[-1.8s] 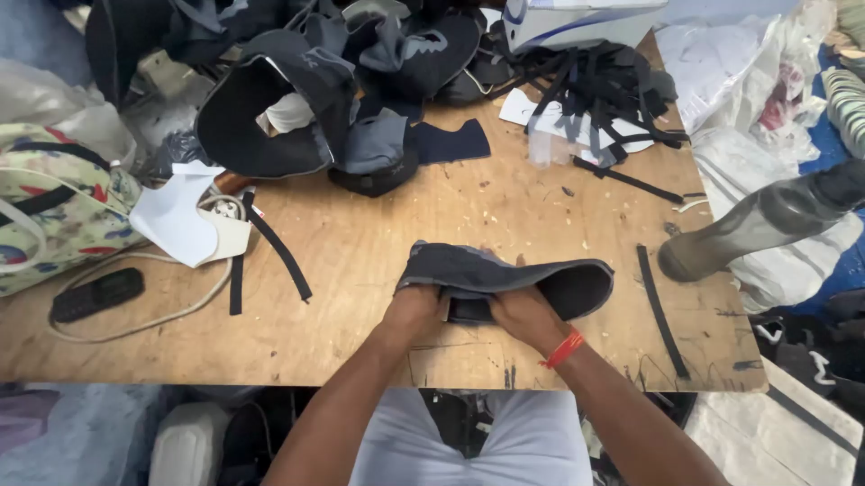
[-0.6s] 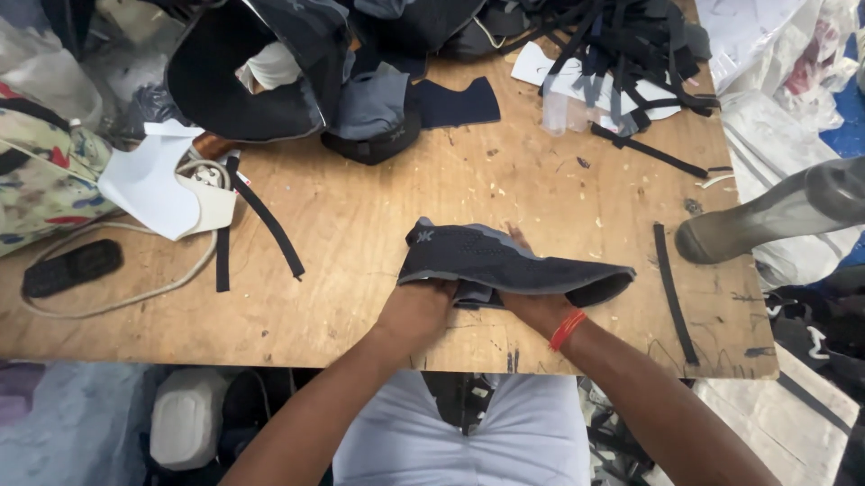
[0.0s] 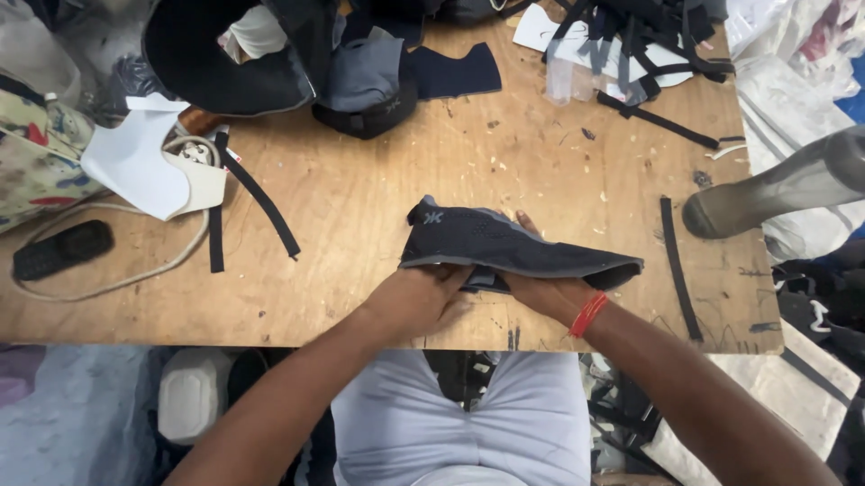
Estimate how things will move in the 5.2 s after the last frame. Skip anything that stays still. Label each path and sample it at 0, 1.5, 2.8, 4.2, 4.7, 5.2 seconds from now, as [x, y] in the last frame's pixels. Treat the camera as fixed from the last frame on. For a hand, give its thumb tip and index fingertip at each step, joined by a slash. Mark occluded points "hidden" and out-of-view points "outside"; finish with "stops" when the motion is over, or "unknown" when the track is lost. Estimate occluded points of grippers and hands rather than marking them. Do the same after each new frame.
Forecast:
black and grey shoe upper: [503, 248] [510, 220] hidden hidden hidden hidden
black and grey shoe upper: [236, 47] [236, 47] outside [588, 428] [580, 330] [531, 366]
left hand: [469, 305]/[465, 259] [445, 326]/[448, 293] [324, 34]/[296, 6] unknown
right hand: [498, 270]/[480, 239] [494, 274]/[489, 245] [497, 294]/[513, 265] [673, 345]/[571, 328] [580, 324]/[556, 311] [550, 319]/[531, 303]

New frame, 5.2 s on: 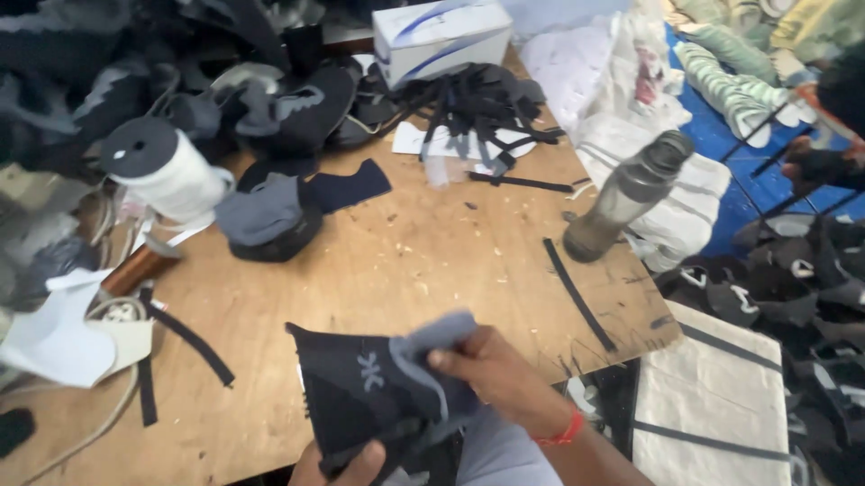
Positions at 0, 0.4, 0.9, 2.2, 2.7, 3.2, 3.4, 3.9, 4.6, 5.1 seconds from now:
black and grey shoe upper: [385, 392] [342, 351] [381, 287] [375, 259] [385, 272] [403, 315] [405, 307] [431, 299] [371, 308] [375, 285]
left hand: [370, 442]/[380, 402] [320, 397]/[348, 366] [394, 344]/[377, 303] [415, 324]/[394, 304] [409, 323]/[396, 306] [421, 336]/[416, 318] [420, 347]/[416, 329] [418, 317]/[421, 312] [385, 368]/[380, 322] [380, 322]/[383, 299]
right hand: [435, 358]/[423, 350] [466, 375]/[463, 351] [419, 310]/[406, 290] [389, 284]/[395, 283] [405, 308]/[411, 310] [417, 324]/[406, 305] [422, 327]/[410, 306] [416, 339]/[409, 321] [421, 336]/[399, 309] [418, 333]/[398, 304]

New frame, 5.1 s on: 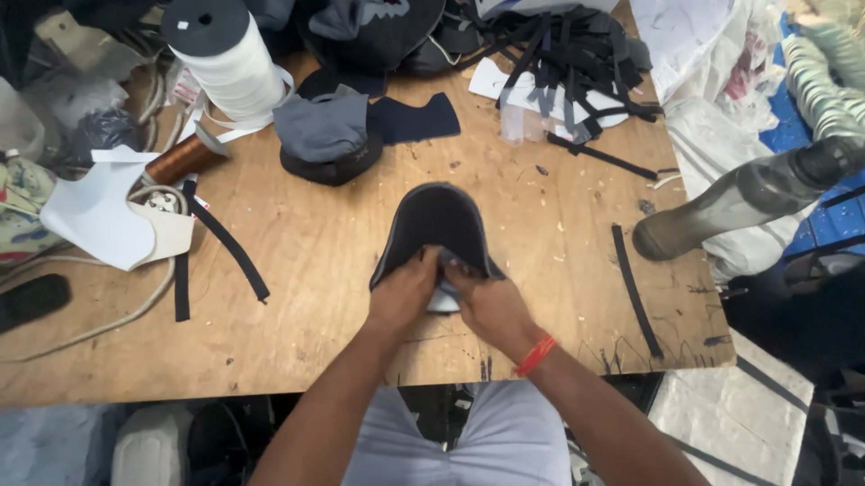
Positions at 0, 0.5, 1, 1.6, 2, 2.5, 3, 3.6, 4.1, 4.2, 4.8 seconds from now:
black and grey shoe upper: [435, 240] [456, 282] [463, 267] [393, 259] [386, 272] [415, 269] [406, 263] [409, 290] [416, 284] [408, 290] [438, 282]
left hand: [424, 278]/[431, 255] [437, 321]/[445, 286] [436, 333]/[452, 301] [399, 277]/[404, 270] [394, 285]/[397, 272] [425, 276]/[439, 252] [422, 253]/[427, 234] [418, 326]/[426, 280] [448, 354]/[442, 327] [450, 360]/[439, 326] [435, 308]/[409, 271]
right hand: [462, 298]/[446, 263] [468, 305]/[453, 272] [478, 288]/[466, 276] [435, 296]/[434, 275] [427, 293]/[424, 273] [453, 287]/[442, 263] [447, 283]/[444, 273] [424, 344]/[433, 299] [418, 318]/[407, 290] [418, 327]/[407, 300] [463, 371]/[454, 372]

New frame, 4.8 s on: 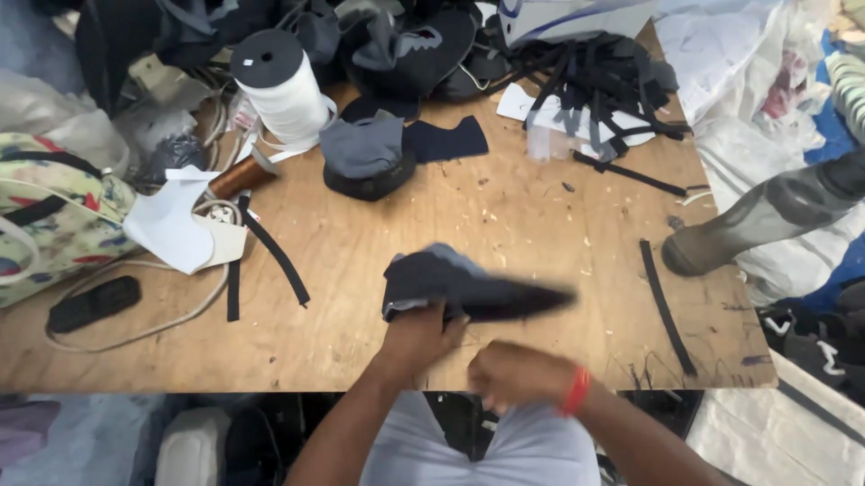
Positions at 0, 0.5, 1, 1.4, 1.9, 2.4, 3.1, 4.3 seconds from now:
black and grey shoe upper: [462, 289] [476, 272] [477, 272] [479, 272] [476, 264] [479, 279] [485, 278] hidden
black and grey shoe upper: [368, 155] [368, 155] [368, 155] [368, 155] [368, 155] [368, 155] [368, 155] [345, 159]
left hand: [459, 313]/[436, 278] [443, 305]/[438, 288] [438, 294]/[441, 284] [440, 296]/[443, 283] [444, 303]/[441, 291] [469, 341]/[449, 298] [477, 387]/[467, 316] [400, 404]/[379, 369]
right hand: [484, 374]/[476, 376] [466, 293]/[452, 275] [447, 294]/[452, 264] [464, 278]/[461, 262] [466, 274]/[457, 259] [489, 299]/[476, 277] [480, 301]/[478, 291] [345, 150]/[359, 130]

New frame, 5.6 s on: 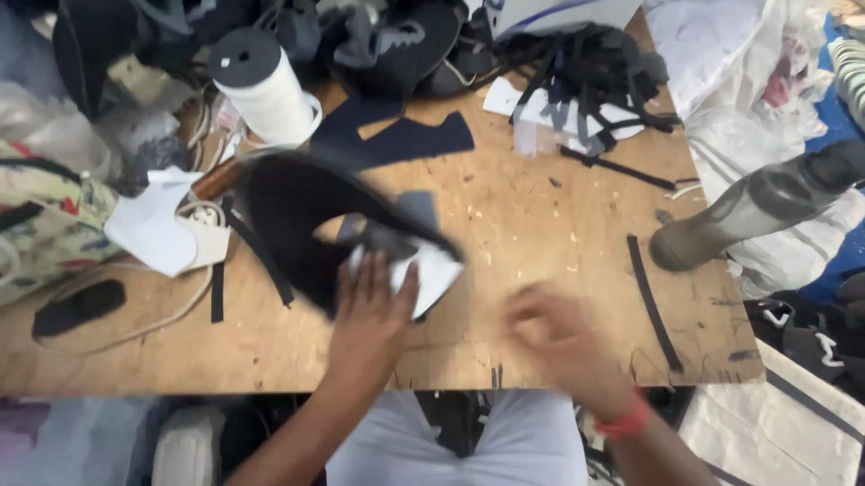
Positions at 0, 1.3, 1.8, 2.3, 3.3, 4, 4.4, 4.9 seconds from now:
black and grey shoe upper: [345, 236] [451, 247] [460, 231] [454, 248] [491, 273] [440, 281] [435, 258] [448, 276]
left hand: [392, 310]/[409, 263] [456, 291]/[451, 253] [457, 293]/[449, 261] [459, 299]/[449, 282] [462, 295]/[462, 293] [419, 330]/[426, 313] [425, 305]/[431, 277] [425, 318]/[437, 291]
right hand: [502, 329]/[506, 322] [464, 268]/[463, 254] [467, 257]/[473, 258] [450, 279]/[454, 276] [458, 311]/[446, 285] [439, 302]/[427, 279] [451, 304]/[444, 271] [456, 320]/[451, 280]

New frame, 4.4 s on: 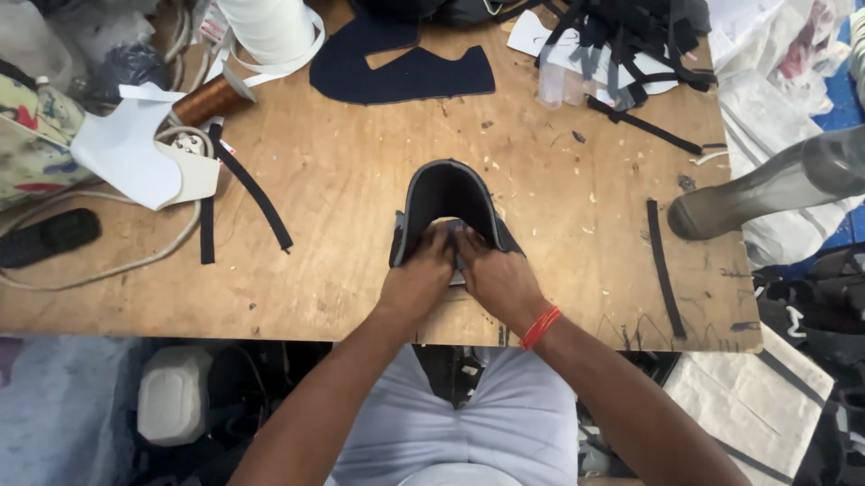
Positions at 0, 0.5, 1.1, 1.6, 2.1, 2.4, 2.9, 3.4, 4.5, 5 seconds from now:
black and grey shoe upper: [449, 213] [460, 233] [471, 244] [468, 244] [397, 242] [404, 255] [408, 236] [411, 231] [426, 249] [404, 217]
left hand: [438, 265]/[446, 235] [435, 277]/[449, 249] [443, 305]/[457, 278] [460, 254]/[451, 212] [414, 246]/[420, 217] [423, 253]/[433, 220] [426, 246]/[432, 219] [436, 230]/[440, 218] [422, 273]/[432, 242] [400, 240]/[413, 206]
right hand: [466, 265]/[461, 229] [469, 281]/[465, 239] [474, 275]/[462, 256] [437, 280]/[439, 240] [438, 235]/[433, 228] [454, 263]/[446, 247] [457, 249]/[451, 237] [458, 260]/[454, 251] [430, 315]/[442, 265] [421, 264]/[425, 222]

